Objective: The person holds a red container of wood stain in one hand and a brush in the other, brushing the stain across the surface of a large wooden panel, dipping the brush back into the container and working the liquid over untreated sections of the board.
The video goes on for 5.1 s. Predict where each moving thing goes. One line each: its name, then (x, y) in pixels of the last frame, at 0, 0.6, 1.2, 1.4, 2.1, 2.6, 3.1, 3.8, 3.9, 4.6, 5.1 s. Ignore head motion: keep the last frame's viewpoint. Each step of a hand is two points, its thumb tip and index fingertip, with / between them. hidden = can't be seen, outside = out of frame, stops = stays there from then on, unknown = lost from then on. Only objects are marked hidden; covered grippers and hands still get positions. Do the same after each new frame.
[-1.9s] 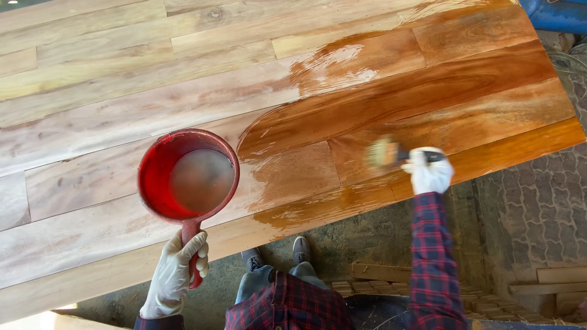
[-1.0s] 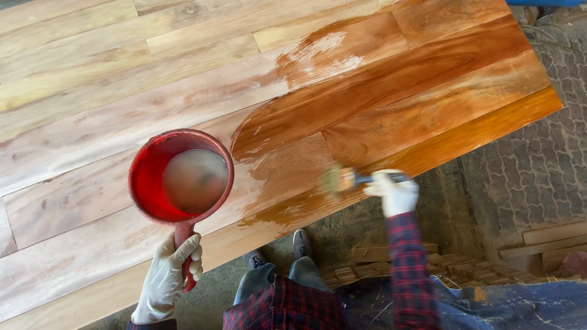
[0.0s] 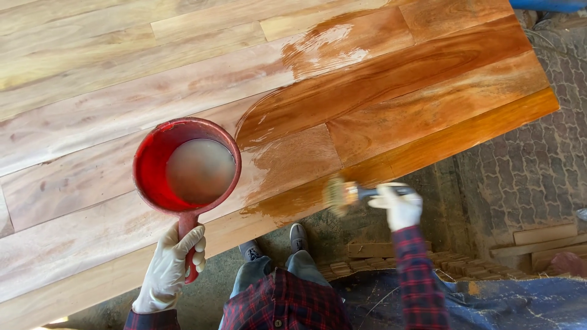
red plastic dipper: (187, 167) (189, 165) (179, 171) (185, 168) (191, 161) (198, 157) (203, 167) (206, 144) (206, 151) (165, 195) (144, 217)
black-handled paintbrush: (358, 192) (287, 225) (401, 184) (359, 192) (361, 199) (330, 146) (373, 73) (257, 110) (283, 104) (276, 164) (266, 211)
left hand: (200, 225)/(202, 231) (203, 226)/(204, 231) (192, 230)/(194, 237) (195, 227)/(196, 233) (197, 221)/(199, 225) (220, 210)/(221, 212) (236, 208)/(236, 209) (240, 190)/(242, 193) (241, 194)/(243, 199) (221, 224)/(222, 233) (215, 239)/(215, 243)
right hand: (383, 188)/(383, 185) (283, 259)/(280, 241) (408, 187)/(411, 183) (349, 222)/(351, 207) (386, 204)/(387, 200) (318, 169)/(321, 167) (391, 57)/(390, 60) (264, 97)/(264, 99) (296, 88)/(295, 89) (282, 170)/(280, 166) (245, 202)/(244, 200)

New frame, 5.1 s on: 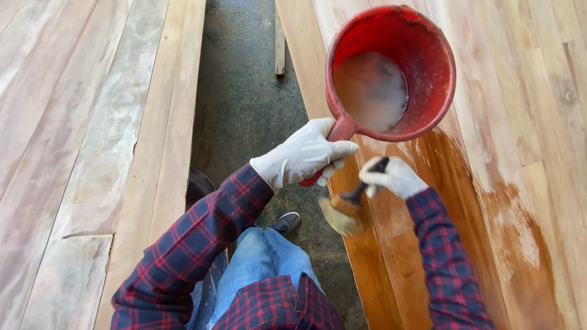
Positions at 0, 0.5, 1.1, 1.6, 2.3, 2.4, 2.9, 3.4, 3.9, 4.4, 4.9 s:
red plastic dipper: (391, 74) (374, 63) (368, 65) (383, 95) (426, 107) (431, 104) (412, 89) (410, 108) (470, 144) (511, 182) (518, 194)
black-handled paintbrush: (353, 199) (361, 200) (374, 211) (384, 240) (385, 311) (377, 254) outside (462, 198) outside (510, 183) (552, 240)
left hand: (357, 146)/(347, 146) (344, 139)/(335, 141) (338, 135)/(328, 139) (349, 154)/(345, 156) (363, 136)/(358, 138) (366, 130)/(361, 133) (359, 111)/(352, 114) (362, 128)/(360, 128) (417, 159)/(409, 158) (447, 201)/(438, 193) (463, 208)/(451, 207)
right hand: (366, 176)/(365, 176) (376, 177)/(374, 176) (378, 188)/(376, 187) (417, 233)/(415, 234) (364, 286)/(362, 293) (355, 241)/(353, 245) outside (455, 203)/(458, 206) outside (495, 190)/(504, 193) outside/(580, 279)

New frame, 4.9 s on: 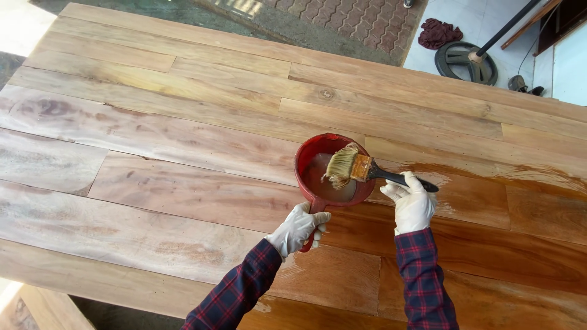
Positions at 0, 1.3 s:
red plastic dipper: (335, 171) (211, 174)
black-handled paintbrush: (374, 171) (332, 179)
left hand: (329, 214)/(325, 217) (195, 224)/(191, 232)
right hand: (409, 173)/(404, 172) (315, 190)/(318, 189)

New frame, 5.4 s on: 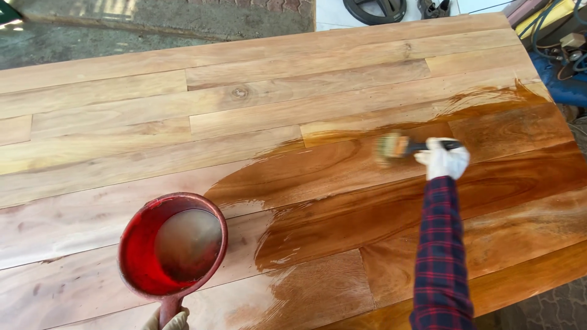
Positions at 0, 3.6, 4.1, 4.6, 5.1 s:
red plastic dipper: (173, 246) hidden hidden (109, 289) (100, 302)
black-handled paintbrush: (410, 147) (251, 142) (124, 173) (355, 211) (215, 301)
right hand: (432, 138)/(434, 140) (263, 133)/(268, 134) (125, 171)/(132, 173) (363, 203)/(365, 205) (225, 311)/(228, 305)

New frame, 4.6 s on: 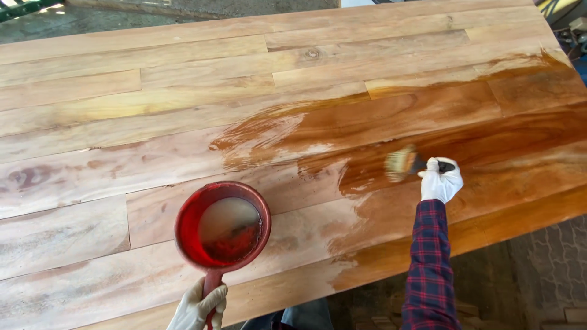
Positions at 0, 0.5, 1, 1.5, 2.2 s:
red plastic dipper: (223, 227) (231, 230) (294, 229) (321, 223) (308, 205)
black-handled paintbrush: (417, 165) (317, 231) (468, 202) (323, 213) (348, 194)
left hand: (225, 286)/(222, 289) (242, 289)/(240, 288) (298, 288)/(294, 289) (331, 283)/(320, 281) (317, 256)/(313, 256)
right hand: (425, 158)/(426, 160) (325, 238)/(326, 235) (502, 207)/(502, 203) (327, 224)/(332, 221) (386, 188)/(379, 187)

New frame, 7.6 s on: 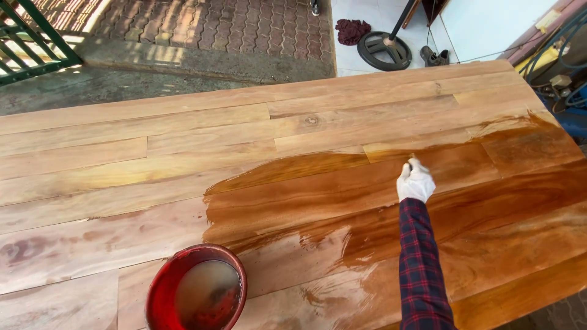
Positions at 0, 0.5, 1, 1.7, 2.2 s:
red plastic dipper: hidden hidden (197, 306) (158, 329) outside
black-handled paintbrush: (412, 162) (240, 192) (325, 155) (320, 188) (241, 265)
right hand: (404, 164)/(406, 163) (245, 195)/(245, 195) (320, 155)/(322, 158) (336, 184)/(340, 184) (239, 282)/(243, 279)

